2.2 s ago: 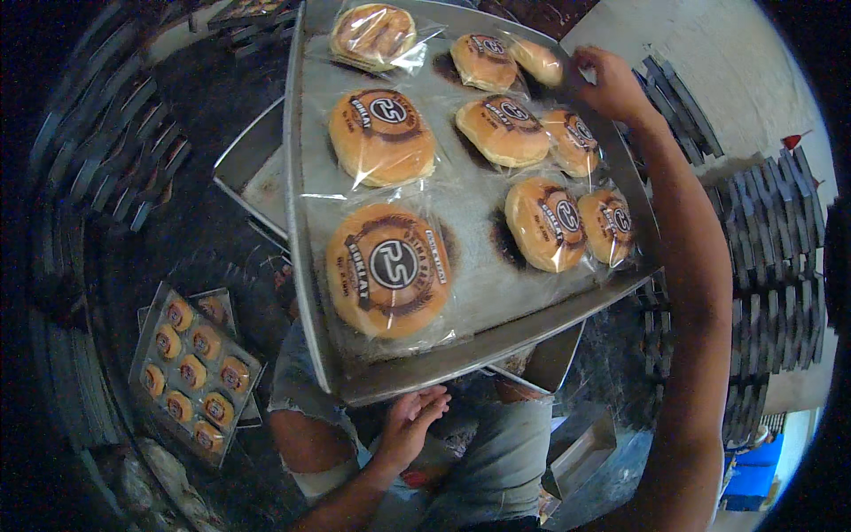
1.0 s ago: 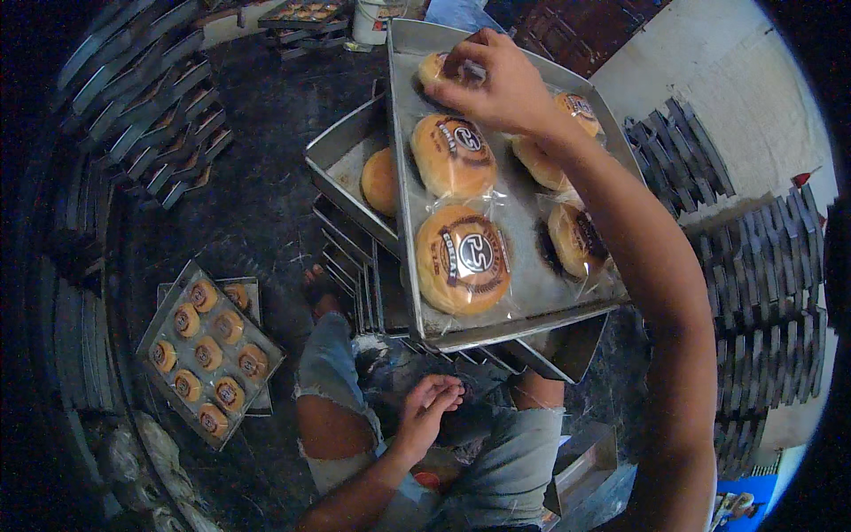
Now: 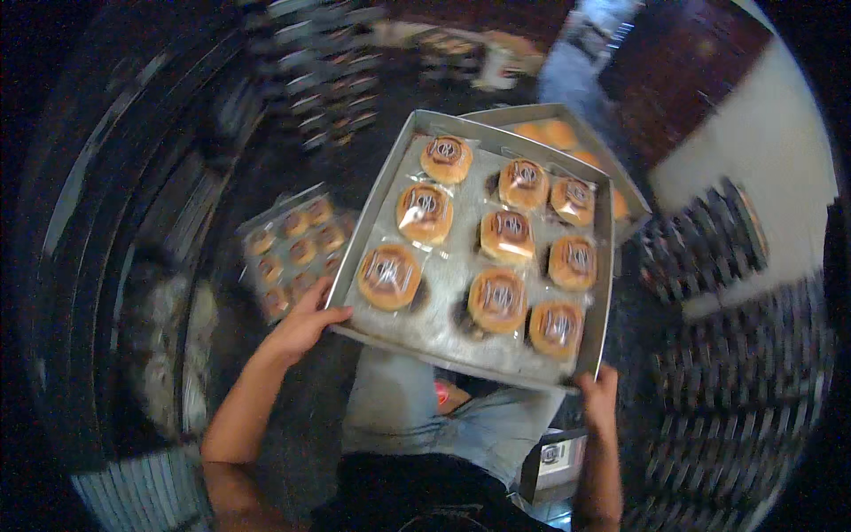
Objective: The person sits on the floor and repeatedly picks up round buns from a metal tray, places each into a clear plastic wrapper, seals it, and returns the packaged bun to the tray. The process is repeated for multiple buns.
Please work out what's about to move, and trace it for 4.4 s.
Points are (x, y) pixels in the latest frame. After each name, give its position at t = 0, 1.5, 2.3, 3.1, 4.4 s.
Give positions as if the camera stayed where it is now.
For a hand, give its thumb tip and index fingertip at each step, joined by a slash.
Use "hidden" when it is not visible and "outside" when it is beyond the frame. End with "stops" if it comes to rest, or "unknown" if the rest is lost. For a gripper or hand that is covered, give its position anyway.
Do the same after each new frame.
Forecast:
metal tray of wrapped buns: (481, 246) (305, 241) (313, 242) stops
round golden bun: (562, 237) (562, 237) (562, 237) (562, 237) (536, 327)
clear printed plastic wrapper: hidden hidden (544, 453) (572, 437) (447, 322)
left hand: (345, 296)/(346, 287) (310, 309)/(307, 316) (389, 344)/(378, 323) (560, 446)/(571, 383) (407, 293)/(419, 307)
right hand: (577, 373)/(574, 363) (440, 411)/(446, 394) (555, 457)/(568, 451) (590, 427)/(590, 430) (542, 334)/(566, 310)

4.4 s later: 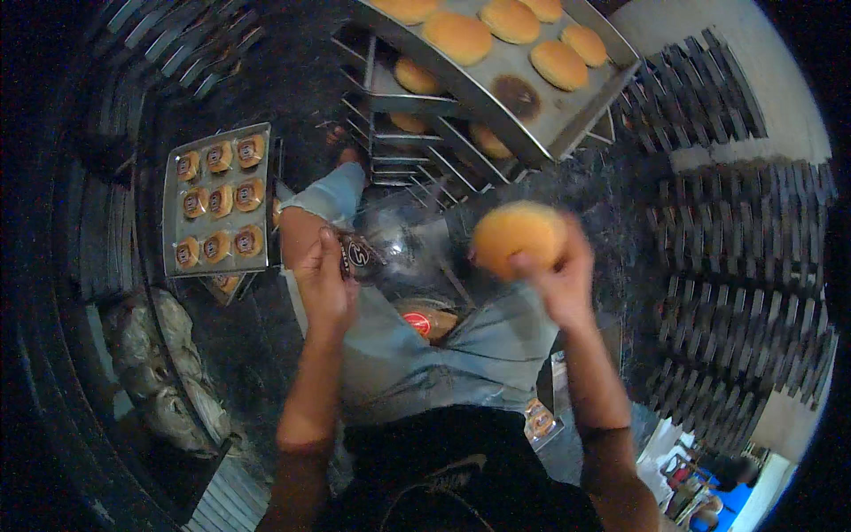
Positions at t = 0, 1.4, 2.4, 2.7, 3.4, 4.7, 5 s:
round golden bun: (519, 239) (487, 286) (536, 316) (516, 336) (539, 272) (525, 87) (525, 87)
clear printed plastic wrapper: (392, 253) (482, 296) (528, 315) (511, 331) (532, 269) (526, 81) (526, 81)
clear printed plastic wrapper: hidden hidden hidden hidden hidden (597, 314) (465, 262)
left hand: (326, 236)/(349, 246) (472, 280)/(503, 272) (523, 294)/(518, 294) (516, 281)/(508, 279) (456, 265)/(456, 249) (564, 301)/(562, 297) (406, 231)/(413, 242)
right hand: (529, 250)/(556, 203) (535, 336)/(537, 325) (579, 339)/(578, 335) (578, 321)/(575, 327) (554, 305)/(598, 271) (602, 342)/(606, 343) (558, 239)/(559, 222)

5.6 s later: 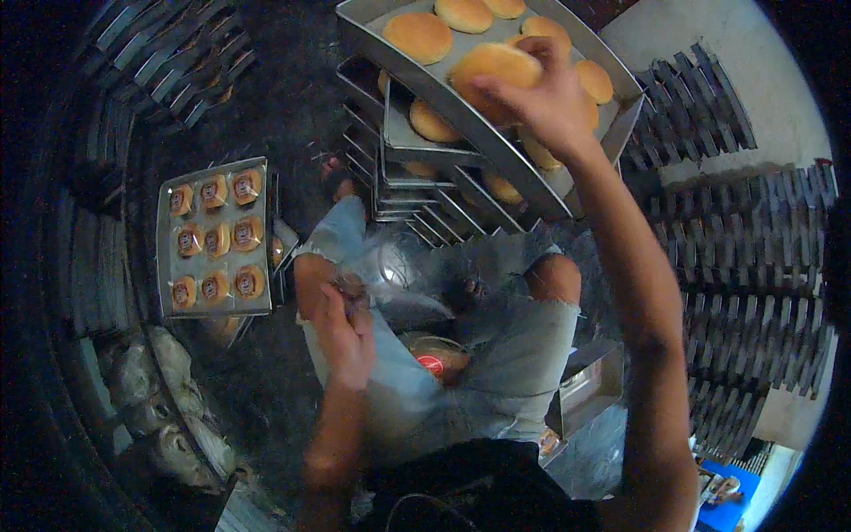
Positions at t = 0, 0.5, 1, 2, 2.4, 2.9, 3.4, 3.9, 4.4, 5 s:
round golden bun: (495, 77) (522, 350) (534, 340) (554, 359) (555, 357) (519, 389) (471, 80) stops
clear printed plastic wrapper: (392, 286) (483, 336) (495, 305) (544, 365) (549, 355) (517, 389) (472, 75) stops
clear printed plastic wrapper: hidden hidden hidden hidden hidden hidden hidden (561, 373) (608, 370) (416, 285)
left hand: (329, 285)/(346, 292) (443, 321)/(437, 305) (561, 392)/(550, 297) (520, 349)/(529, 336) (546, 332)/(543, 328) (503, 355)/(496, 354) (402, 335)/(404, 318) (463, 334)/(461, 323) (590, 385)/(589, 352) (348, 283)/(362, 285)
right hand: (485, 85)/(524, 49) (546, 360)/(535, 329) (515, 391)/(541, 369) (572, 374)/(580, 363) (589, 353)/(590, 351) (526, 401)/(538, 382) (469, 308)/(463, 270) (568, 373)/(576, 367) (617, 384)/(620, 388) (493, 120)/(499, 86)

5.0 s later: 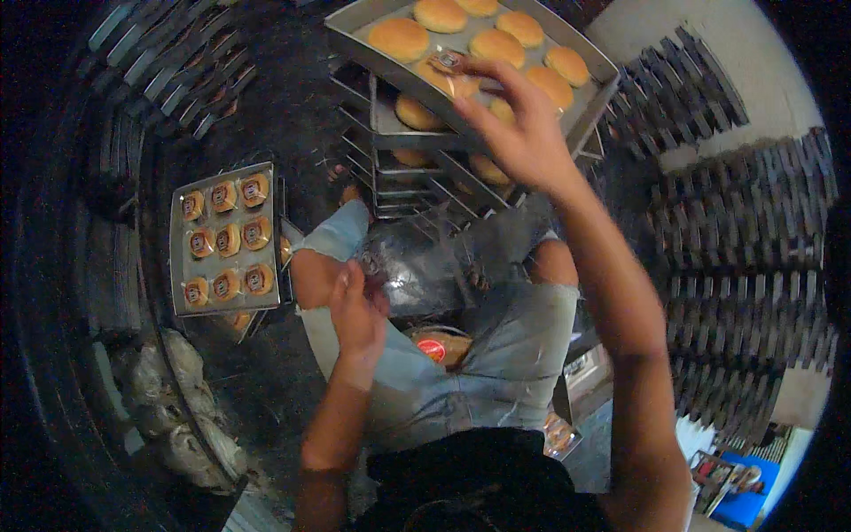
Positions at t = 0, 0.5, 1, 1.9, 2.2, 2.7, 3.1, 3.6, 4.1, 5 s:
round golden bun: (398, 39) (402, 29) (509, 303) (474, 292) (532, 331) (569, 313) (562, 322) (544, 346) (547, 315) (544, 305)
clear printed plastic wrapper: (415, 263) (339, 269) (467, 302) (478, 304) (542, 340) (573, 316) (569, 321) (551, 342) (552, 312) (547, 305)
left hand: (352, 263)/(364, 265) (296, 279)/(319, 271) (402, 294)/(406, 309) (460, 283)/(499, 274) (501, 305)/(554, 310) (565, 311)/(565, 293) (556, 308)/(550, 304) (529, 296)/(524, 295) (526, 279)/(520, 276) (530, 279)/(523, 251)
right hand: (466, 102)/(472, 75) (408, 21)/outside (529, 309)/(517, 286) (479, 372)/(482, 350) (561, 359)/(572, 341) (592, 328)/(593, 321) (580, 330)/(586, 331) (595, 327)/(588, 332) (595, 314)/(587, 320) (589, 283)/(586, 285)

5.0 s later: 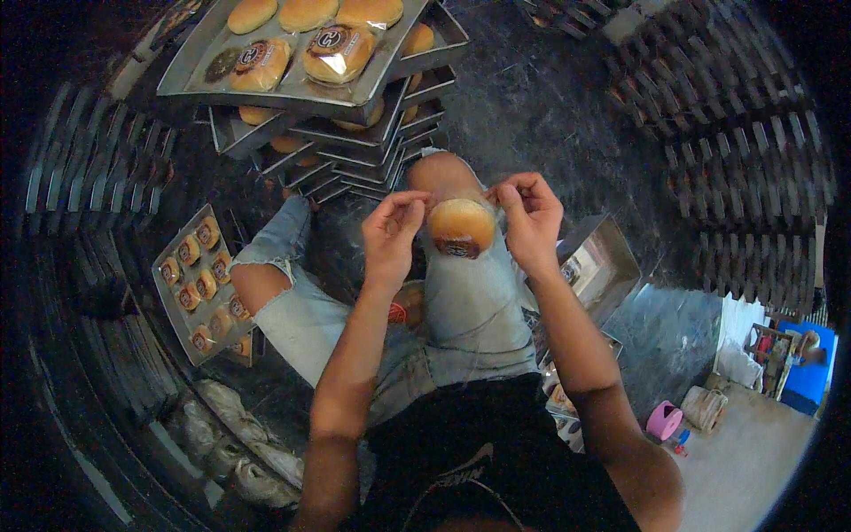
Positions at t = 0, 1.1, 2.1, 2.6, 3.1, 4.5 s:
round golden bun: (461, 227) (467, 226) (454, 253) (487, 249) (381, 181) (213, 56)
clear printed plastic wrapper: (461, 227) (466, 224) (457, 247) (487, 253) (372, 177) (210, 56)
left hand: (427, 207)/(413, 181) (411, 201)/(412, 201) (408, 208)/(411, 207) (434, 267)/(436, 271) (302, 268)/(312, 245) (466, 218)/(458, 202)
right hand: (501, 183)/(503, 186) (515, 188)/(515, 196) (512, 202)/(510, 213) (533, 287)/(537, 292) (374, 213)/(368, 152) (568, 233)/(576, 230)

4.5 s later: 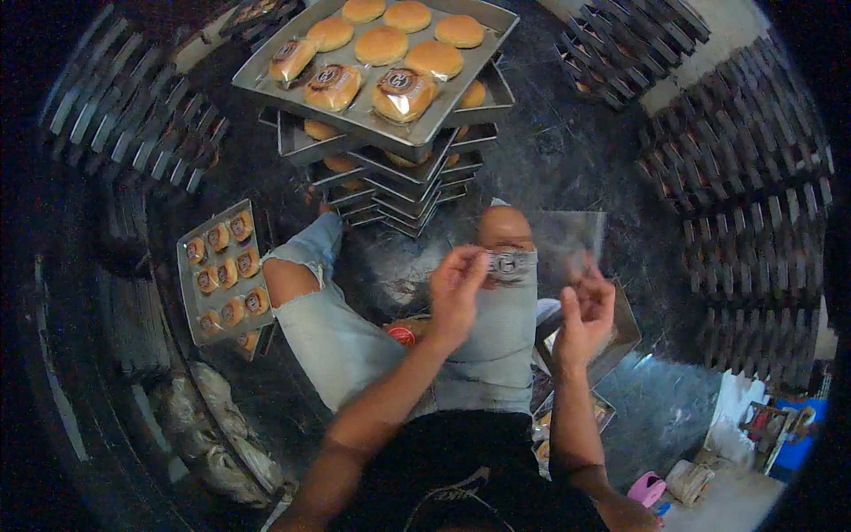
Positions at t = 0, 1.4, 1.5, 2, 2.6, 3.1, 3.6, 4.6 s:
round golden bun: (433, 60) (449, 298) (460, 295) (390, 255) (483, 294) (489, 308) (480, 325) (442, 57)
clear printed plastic wrapper: (539, 253) (425, 294) (436, 288) (384, 256) (483, 305) (491, 304) (481, 325) (441, 54)
left hand: (486, 261)/(481, 247) (381, 280)/(387, 284) (403, 288)/(385, 258) (385, 271)/(410, 236) (444, 290)/(465, 282) (462, 253)/(461, 256) (447, 289)/(445, 285) (430, 299)/(429, 285)
right hand: (572, 286)/(580, 284) (471, 294)/(459, 282) (470, 312)/(472, 284) (407, 325)/(396, 295) (512, 306)/(512, 294) (543, 271)/(544, 278) (481, 334)/(499, 309) (592, 325)/(597, 325)

